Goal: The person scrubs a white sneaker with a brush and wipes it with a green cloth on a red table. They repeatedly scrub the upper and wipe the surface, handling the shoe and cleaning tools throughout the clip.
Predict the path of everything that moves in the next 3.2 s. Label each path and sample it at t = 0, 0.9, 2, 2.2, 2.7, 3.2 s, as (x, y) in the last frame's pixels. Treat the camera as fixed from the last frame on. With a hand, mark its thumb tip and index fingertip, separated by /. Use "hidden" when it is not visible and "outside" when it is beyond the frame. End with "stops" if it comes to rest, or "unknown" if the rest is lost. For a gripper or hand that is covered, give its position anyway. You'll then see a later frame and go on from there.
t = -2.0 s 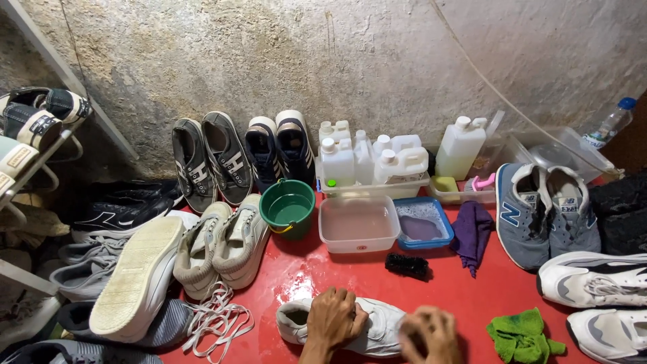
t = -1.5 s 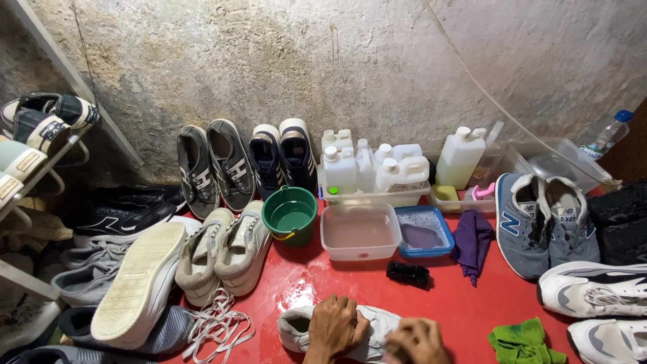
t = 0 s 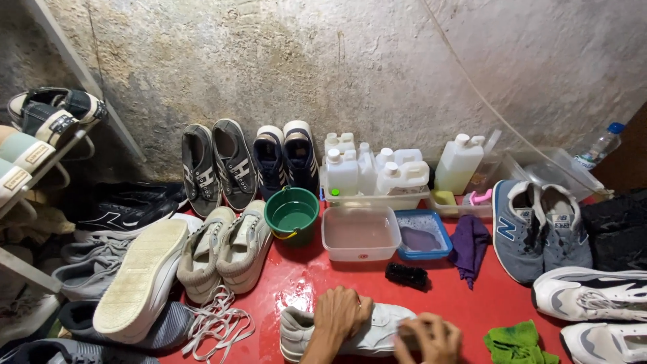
wooden scrub brush: (410, 341) (389, 340) (390, 343) (386, 343) (395, 335) (398, 329)
right hand: (392, 336)/(400, 326) (369, 347)/(378, 334) (372, 348)/(382, 334) (376, 336)/(384, 330) (382, 335)/(388, 323) (380, 334)/(388, 322)

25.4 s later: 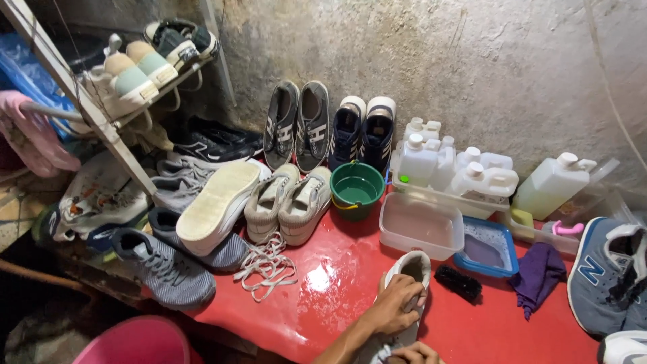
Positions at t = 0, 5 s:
white sneaker: (397, 311) (383, 321)
wooden scrub brush: (397, 360) outside
left hand: (414, 316)/(420, 304) (396, 309)/(395, 294)
right hand: (393, 354)/(393, 357) (422, 363)/(437, 356)

